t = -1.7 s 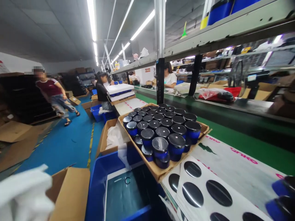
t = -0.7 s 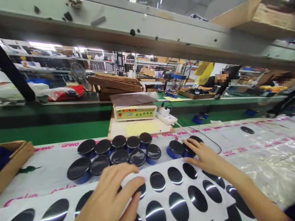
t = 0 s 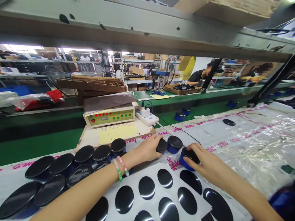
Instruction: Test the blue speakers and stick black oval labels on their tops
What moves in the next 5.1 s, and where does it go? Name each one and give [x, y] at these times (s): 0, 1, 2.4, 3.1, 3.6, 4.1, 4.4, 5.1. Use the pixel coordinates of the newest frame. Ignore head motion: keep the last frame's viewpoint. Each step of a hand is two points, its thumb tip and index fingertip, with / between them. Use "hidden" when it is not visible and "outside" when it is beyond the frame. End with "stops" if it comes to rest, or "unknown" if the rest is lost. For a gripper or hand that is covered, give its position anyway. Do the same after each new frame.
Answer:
blue speaker with black top: [161, 146] [159, 153] [131, 144] [131, 144] [135, 145] stops
blue speaker with black top: [189, 158] [166, 145] stops
black oval label: hidden hidden [157, 220] [154, 140] [138, 144] stops
left hand: [163, 155]/[166, 138] [156, 161]/[163, 147] outside/[134, 204] [127, 169]/[128, 145] [135, 152]/[130, 130] [134, 151]/[133, 132] [134, 151]/[136, 136] [134, 151]/[137, 135]
right hand: [186, 156]/[187, 152] [159, 158]/[159, 150] [167, 218]/outside [151, 137]/[158, 136] [138, 136]/[143, 142] stops

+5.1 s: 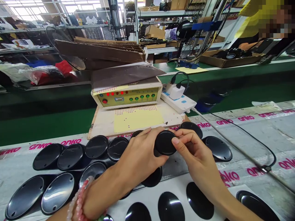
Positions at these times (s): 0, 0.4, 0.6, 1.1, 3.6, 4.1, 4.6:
blue speaker with black top: [164, 144] [167, 144] [167, 144] [158, 141] stops
blue speaker with black top: hidden hidden hidden hidden [194, 96] [271, 134] [275, 135]
black oval label: [165, 142] [168, 143] [168, 143] [159, 139] stops
left hand: [164, 153]/[170, 132] [168, 156]/[170, 129] [176, 161]/[174, 127] [170, 158]/[175, 140] unknown
right hand: [175, 139]/[179, 147] [177, 140]/[183, 132] [174, 138]/[169, 135] [211, 153]/[202, 134] [194, 96]/[195, 91] [247, 125]/[256, 110] [198, 136]/[192, 133]

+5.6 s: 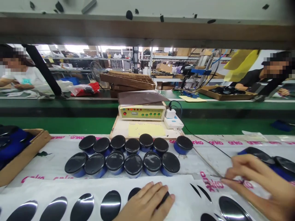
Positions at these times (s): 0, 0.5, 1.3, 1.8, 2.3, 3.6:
black oval label: [229, 179] [177, 147] [178, 162] [174, 168] [173, 169] [171, 167]
left hand: [168, 213]/[175, 199] [139, 175]/[133, 156] [139, 176]/[136, 155] [174, 174]/[162, 155] [171, 168]/[162, 156] [170, 168]/[163, 156]
right hand: [221, 180]/[225, 180] [177, 139]/[178, 145] [178, 148]/[182, 158] [178, 152]/[180, 162] [177, 153]/[179, 162] [175, 156]/[180, 157]

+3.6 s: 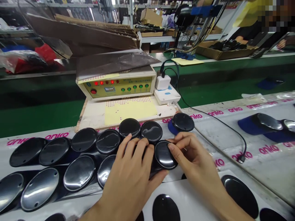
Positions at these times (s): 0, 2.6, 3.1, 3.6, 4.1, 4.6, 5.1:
blue speaker with black top: [182, 124] [183, 131] [197, 146] [224, 196] [224, 200] [222, 200] [221, 199]
black oval label: hidden hidden hidden [279, 210] [225, 199] [219, 197] [218, 196]
left hand: [165, 165]/[154, 148] [191, 115]/[184, 120] [199, 165]/[213, 141] outside/[229, 167] outside/[235, 181] outside/[237, 181] outside/[234, 178]

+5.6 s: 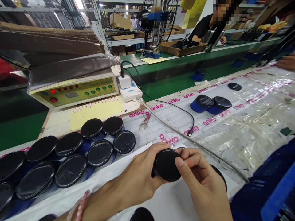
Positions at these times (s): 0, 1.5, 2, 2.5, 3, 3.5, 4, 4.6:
blue speaker with black top: [166, 165] [142, 119] stops
black oval label: [168, 165] [144, 116] stops
black oval label: hidden [112, 198] [88, 162] [68, 132] [46, 156] [33, 135] [51, 145] [55, 146]
left hand: [170, 177]/[170, 146] outside/[97, 215] outside/[42, 186] [53, 198]/[35, 169] [31, 196]/[12, 173] outside [37, 198]/[32, 166] [31, 191]/[33, 165]

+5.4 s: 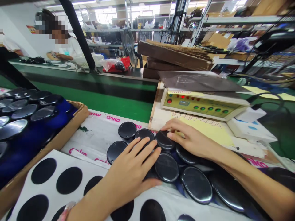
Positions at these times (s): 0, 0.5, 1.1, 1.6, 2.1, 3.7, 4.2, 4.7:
black oval label: hidden outside [164, 169] [140, 158] [138, 161] [141, 161] stops
left hand: [162, 178]/[161, 149] outside/[156, 214] [135, 187]/[126, 155] [141, 177]/[132, 150] [140, 175]/[133, 151] [140, 175]/[151, 159] [134, 173]/[154, 164] [118, 171]/[113, 136]
right hand: [168, 131]/[162, 127] outside [168, 166]/[181, 168] [139, 154]/[149, 155] [138, 152]/[148, 160] [169, 220]/[157, 208] unknown

